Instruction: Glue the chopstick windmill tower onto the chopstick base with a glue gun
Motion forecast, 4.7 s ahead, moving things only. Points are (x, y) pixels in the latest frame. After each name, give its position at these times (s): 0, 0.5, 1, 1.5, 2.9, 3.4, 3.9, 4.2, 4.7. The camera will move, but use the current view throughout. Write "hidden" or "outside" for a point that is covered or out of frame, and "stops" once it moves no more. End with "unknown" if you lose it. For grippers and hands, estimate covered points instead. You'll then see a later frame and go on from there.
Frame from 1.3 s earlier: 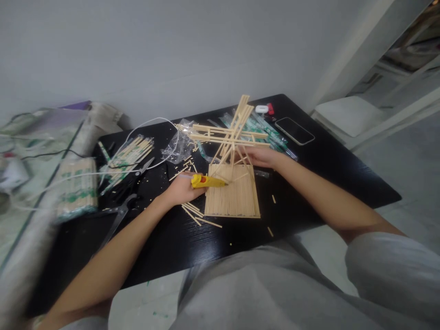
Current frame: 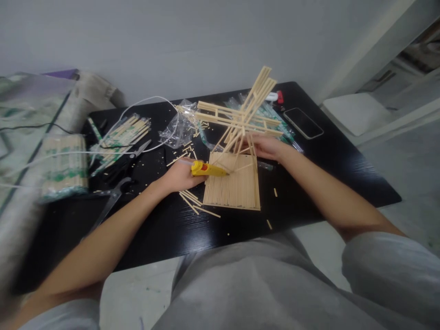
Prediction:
chopstick windmill tower: (241, 126) (240, 126) (236, 127) (232, 130) (230, 129) (232, 127) stops

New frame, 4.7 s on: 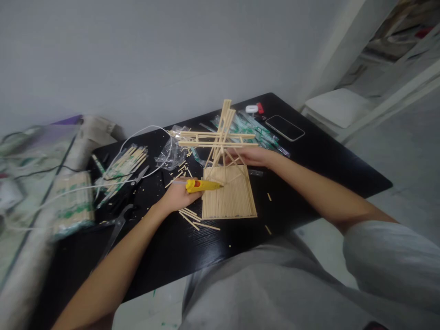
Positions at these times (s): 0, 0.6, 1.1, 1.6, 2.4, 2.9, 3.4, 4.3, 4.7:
chopstick windmill tower: (222, 141) (224, 140) (225, 139) (226, 138) (228, 139) (225, 142) (221, 145) (216, 148) (216, 147)

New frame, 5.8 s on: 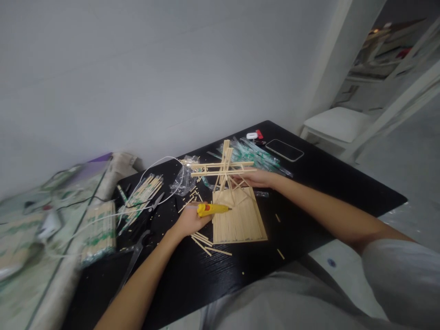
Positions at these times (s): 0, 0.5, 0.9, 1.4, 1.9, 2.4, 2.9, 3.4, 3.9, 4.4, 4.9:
chopstick windmill tower: (225, 171) (226, 170) (229, 167) (230, 166) (230, 166) (230, 165) (232, 164) stops

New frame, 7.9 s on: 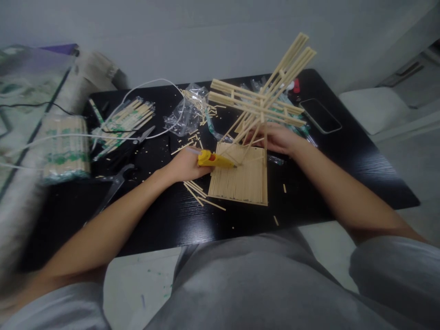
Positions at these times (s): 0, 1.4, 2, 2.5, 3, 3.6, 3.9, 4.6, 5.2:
chopstick windmill tower: (261, 108) (259, 111) (260, 110) (260, 110) (258, 111) (252, 116) (253, 116) (259, 109) (263, 107)

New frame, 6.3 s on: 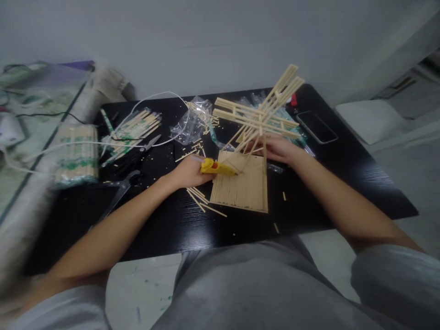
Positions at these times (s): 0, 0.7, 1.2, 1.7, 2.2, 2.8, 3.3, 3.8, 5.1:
chopstick windmill tower: (259, 123) (260, 122) (261, 122) (264, 118) (263, 121) (255, 127) (251, 129) (253, 128) (255, 127)

